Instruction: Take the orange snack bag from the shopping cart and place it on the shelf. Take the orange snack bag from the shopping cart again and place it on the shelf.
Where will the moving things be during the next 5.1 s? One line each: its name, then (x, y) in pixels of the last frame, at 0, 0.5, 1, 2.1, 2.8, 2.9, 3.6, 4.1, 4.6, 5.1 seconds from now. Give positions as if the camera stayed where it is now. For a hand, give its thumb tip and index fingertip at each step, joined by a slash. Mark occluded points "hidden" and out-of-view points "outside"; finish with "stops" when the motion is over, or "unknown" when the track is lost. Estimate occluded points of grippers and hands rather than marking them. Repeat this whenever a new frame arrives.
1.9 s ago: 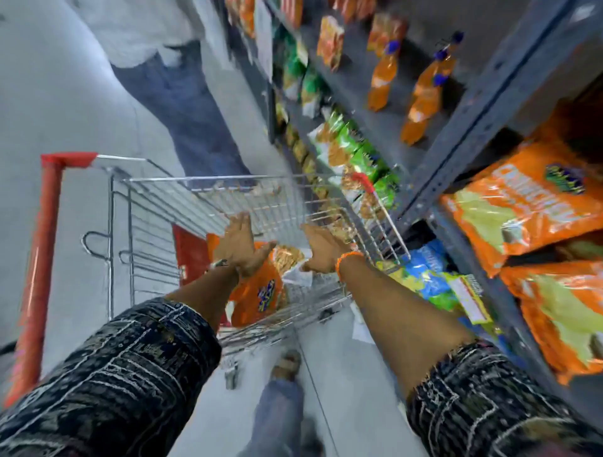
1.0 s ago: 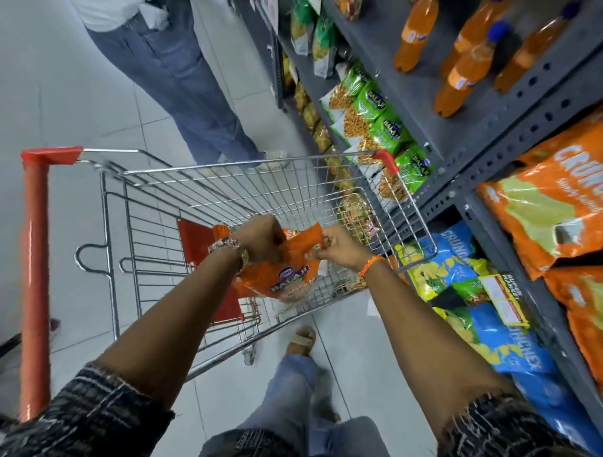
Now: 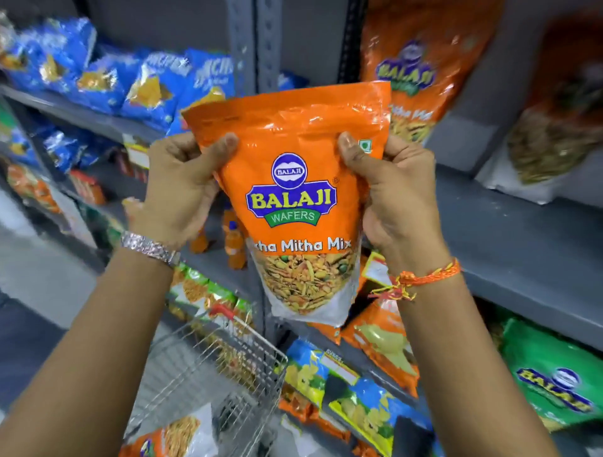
orange Balaji snack bag: (297, 203) (506, 130) outside outside stops
orange Balaji snack bag: (174, 439) (174, 439) (174, 439) (174, 439) (174, 439) (174, 439) (174, 439) (174, 445) (162, 417) (166, 284)
left hand: (242, 140)/(246, 142) (467, 18)/(456, 36) (589, 16)/(578, 29) (523, 67)/(496, 51) (138, 318)/(131, 312) (111, 371)/(107, 369) (172, 432)/(172, 440) (180, 456)/outside (171, 442)/(166, 442) (156, 315)/(147, 309)
right hand: (343, 140)/(345, 134) (573, 57)/(567, 62) outside outside (202, 284)/(210, 248) (182, 327)/(185, 295) (191, 422)/(189, 399) (206, 426)/(211, 416) (220, 417)/(212, 394) (210, 340)/(217, 300)

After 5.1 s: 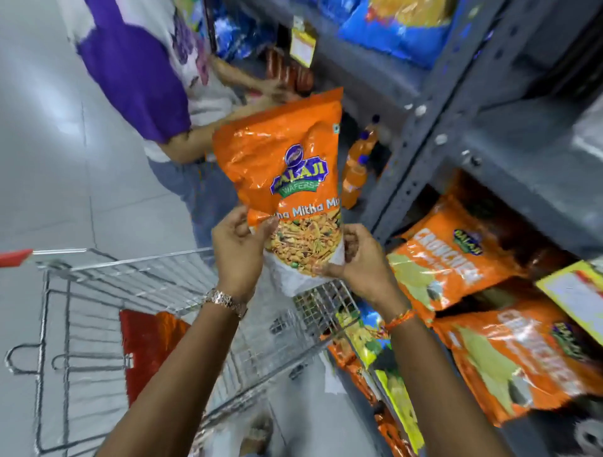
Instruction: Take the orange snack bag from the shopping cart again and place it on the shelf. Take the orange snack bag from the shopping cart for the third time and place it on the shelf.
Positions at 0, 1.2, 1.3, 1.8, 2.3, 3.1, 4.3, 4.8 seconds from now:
orange Balaji snack bag: (294, 193) outside outside outside hidden hidden hidden hidden
orange Balaji snack bag: (171, 332) (171, 332) (171, 332) (171, 332) (171, 332) (181, 327) (256, 280) (398, 215)
left hand: (276, 219)/(269, 210) outside outside outside (373, 187)/(364, 177) (199, 332)/(178, 332) (249, 263)/(239, 264) (402, 143)/(396, 134)
right hand: (313, 265)/(331, 230) outside outside outside (473, 214)/(523, 189) (223, 337)/(214, 315) (276, 312)/(267, 280) unknown

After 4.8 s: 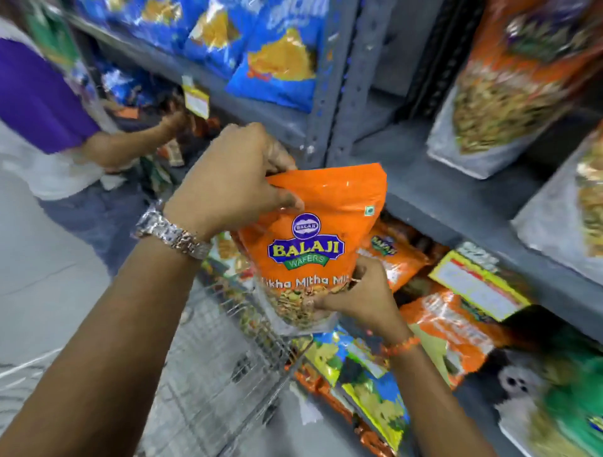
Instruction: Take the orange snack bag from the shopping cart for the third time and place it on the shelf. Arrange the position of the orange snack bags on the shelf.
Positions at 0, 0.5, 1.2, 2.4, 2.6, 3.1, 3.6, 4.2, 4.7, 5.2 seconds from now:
orange Balaji snack bag: (575, 207) (575, 207) (575, 207) (575, 207) (575, 207) (575, 207) (575, 207) outside (579, 116) (504, 93)
orange Balaji snack bag: (306, 250) outside outside outside stops
orange Balaji snack bag: (514, 80) (514, 80) (514, 80) (514, 80) (530, 66) (536, 61) (538, 53) outside stops
left hand: (294, 188)/(287, 181) outside unknown

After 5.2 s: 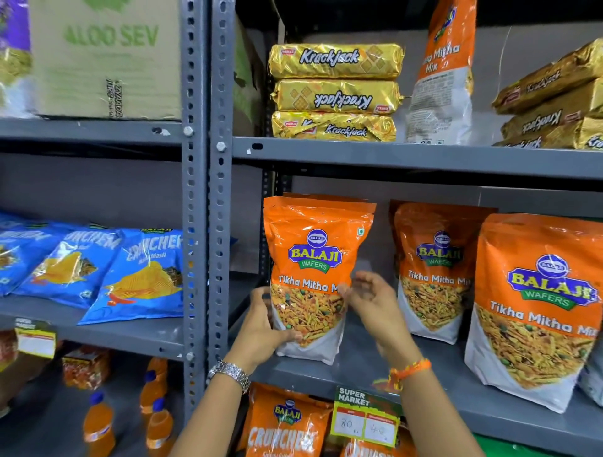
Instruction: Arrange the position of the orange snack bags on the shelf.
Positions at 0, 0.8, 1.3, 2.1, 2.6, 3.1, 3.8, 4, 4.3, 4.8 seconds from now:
orange Balaji snack bag: (433, 271) (433, 271) (433, 271) (433, 271) (447, 267) (436, 265) (463, 207) stops
orange Balaji snack bag: (313, 278) (308, 275) (307, 275) (293, 273) stops
orange Balaji snack bag: (535, 309) (535, 309) (535, 309) (543, 303) (535, 305) (521, 305) (456, 296) stops
left hand: (300, 338)/(276, 294) (306, 347)/(276, 295) (306, 345)/(274, 299) (427, 329)/(389, 285) (442, 321)/(423, 294) (429, 318)/(412, 288) (455, 386)/(435, 324) (457, 384)/(438, 327) (460, 381)/(432, 328) (459, 379)/(432, 327)
right hand: (338, 288)/(349, 278) (330, 199)/(339, 196) (354, 209)/(364, 212) (499, 367)/(555, 347) (507, 381)/(563, 343) (506, 375)/(521, 324) (503, 298)/(494, 287) (516, 254)/(508, 256) (513, 253)/(506, 254) (510, 252)/(508, 253)

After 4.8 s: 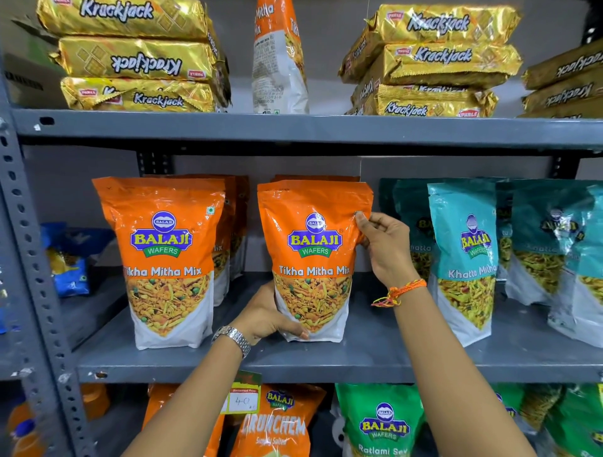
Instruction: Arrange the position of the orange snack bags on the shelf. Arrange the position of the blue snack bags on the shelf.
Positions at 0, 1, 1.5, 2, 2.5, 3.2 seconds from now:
teal-blue Balaji snack bag: (582, 266) (582, 266) (582, 266) (582, 266) (582, 266) outside
left hand: (312, 340)/(301, 295) (358, 323)/(339, 293) (494, 340)/(446, 295) (467, 339)/(429, 277) (528, 340)/(500, 297) outside/(569, 287)
right hand: (358, 217)/(356, 218) (477, 278)/(489, 269) (481, 310)/(474, 283) (473, 320)/(481, 290) (581, 303)/(599, 282) outside

